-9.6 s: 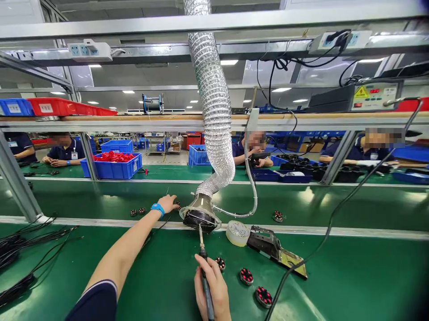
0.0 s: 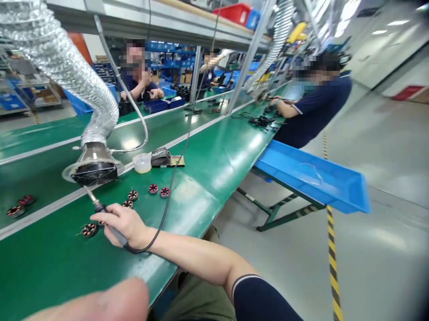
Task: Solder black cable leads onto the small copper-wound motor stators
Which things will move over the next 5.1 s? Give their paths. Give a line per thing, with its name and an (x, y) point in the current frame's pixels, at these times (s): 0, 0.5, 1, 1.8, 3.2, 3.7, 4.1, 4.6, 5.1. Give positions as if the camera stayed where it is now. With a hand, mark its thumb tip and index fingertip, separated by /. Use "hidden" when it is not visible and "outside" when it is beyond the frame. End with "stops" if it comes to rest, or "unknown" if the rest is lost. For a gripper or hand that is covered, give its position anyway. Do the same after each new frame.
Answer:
soldering iron: (111, 225) (108, 222) (121, 228) (118, 235) (130, 223) (128, 229) (123, 235) (121, 231) (117, 220)
right hand: (107, 225)/(94, 217) (106, 225)/(92, 216) (115, 224)/(100, 218) (110, 230)/(98, 227) (123, 213)/(109, 206) (117, 225)/(105, 218) (113, 231)/(100, 226) (115, 222)/(98, 219) (117, 215)/(98, 211)

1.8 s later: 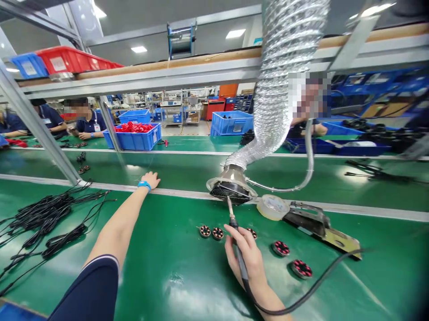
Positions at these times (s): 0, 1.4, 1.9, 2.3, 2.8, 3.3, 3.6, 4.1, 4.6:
soldering iron: (238, 248) (260, 251) (260, 256) (250, 255) (250, 249) (247, 236) (247, 235) (282, 246) (285, 273)
bundled black cable: (64, 241) (64, 241) (64, 241) (64, 244) (158, 248) (147, 233) stops
copper-wound motor stator: (204, 232) (204, 232) (204, 232) (204, 232) (204, 232) (204, 232) (204, 232) (236, 243) (271, 256)
thin silver solder wire: hidden hidden hidden (166, 173) (166, 173) (171, 172) (175, 171) (213, 178) (172, 179)
left hand: (160, 178)/(157, 175) (255, 247)/(262, 239) (126, 201)/(124, 200) (108, 220)/(112, 220) (200, 262)/(205, 261) unknown
right hand: (230, 236)/(225, 225) (255, 235)/(247, 217) (246, 240)/(246, 227) (239, 241)/(235, 229) (244, 235)/(237, 222) (246, 230)/(237, 215) (245, 228)/(237, 213) (272, 233)/(270, 217) (273, 260)/(272, 242)

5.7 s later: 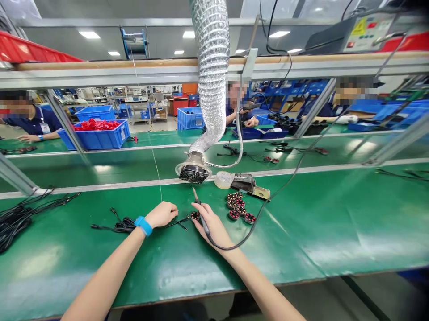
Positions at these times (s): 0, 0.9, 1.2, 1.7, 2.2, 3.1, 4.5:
soldering iron: (202, 218) (195, 209) (196, 209) (196, 210) (195, 209) (195, 212) (201, 208)
copper-wound motor stator: (195, 216) (187, 209) stops
thin silver solder wire: (156, 162) (159, 162) stops
left hand: (179, 214)/(176, 222) (182, 205)/(181, 210) (184, 205)/(180, 210) (183, 206)/(182, 211) (185, 208)/(180, 214) (186, 213)/(185, 217) (182, 207)/(179, 211)
right hand: (197, 219)/(192, 205) (189, 214)/(185, 200) (188, 214)/(185, 198) (188, 215)/(185, 199) (188, 215)/(185, 198) (188, 215)/(185, 201) (189, 212)/(189, 196)

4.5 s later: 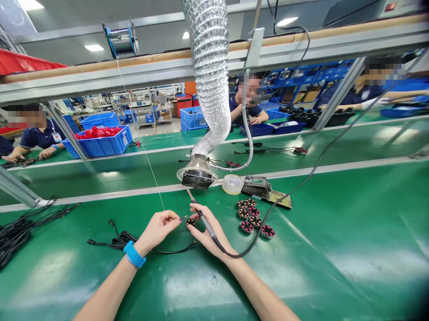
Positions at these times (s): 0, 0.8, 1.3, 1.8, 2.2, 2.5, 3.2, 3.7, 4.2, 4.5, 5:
soldering iron: (204, 220) (203, 221) (202, 222) (202, 223) (200, 222) (205, 219) (218, 220) stops
thin silver solder wire: (153, 173) (153, 175) (162, 175) (158, 176) (160, 173) (158, 172) stops
left hand: (182, 220)/(180, 224) (187, 223)/(186, 227) (189, 227)/(187, 233) (187, 224)/(186, 229) (188, 222)/(186, 226) (185, 218)/(184, 220) stops
right hand: (191, 225)/(190, 206) (189, 222)/(190, 208) (192, 222)/(187, 211) (192, 221)/(187, 211) (192, 222)/(186, 211) (196, 216)/(192, 204) (206, 212)/(199, 217) (209, 210)/(202, 216) stops

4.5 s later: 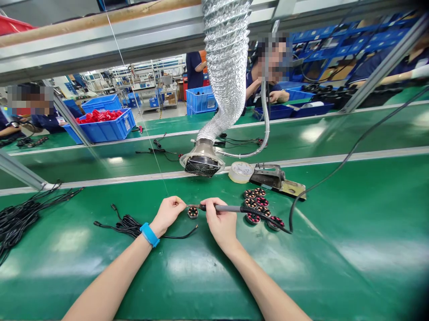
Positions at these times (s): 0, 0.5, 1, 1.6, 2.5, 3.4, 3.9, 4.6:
soldering iron: (219, 208) (220, 207) (219, 208) (204, 207) (199, 210) (198, 211) (200, 209) (201, 209)
right hand: (208, 200)/(201, 205) (211, 199)/(204, 205) (208, 199)/(202, 204) (194, 204)/(190, 194) (192, 209)/(184, 198) (192, 210)/(184, 198) (193, 213)/(187, 197) (192, 210)/(187, 196)

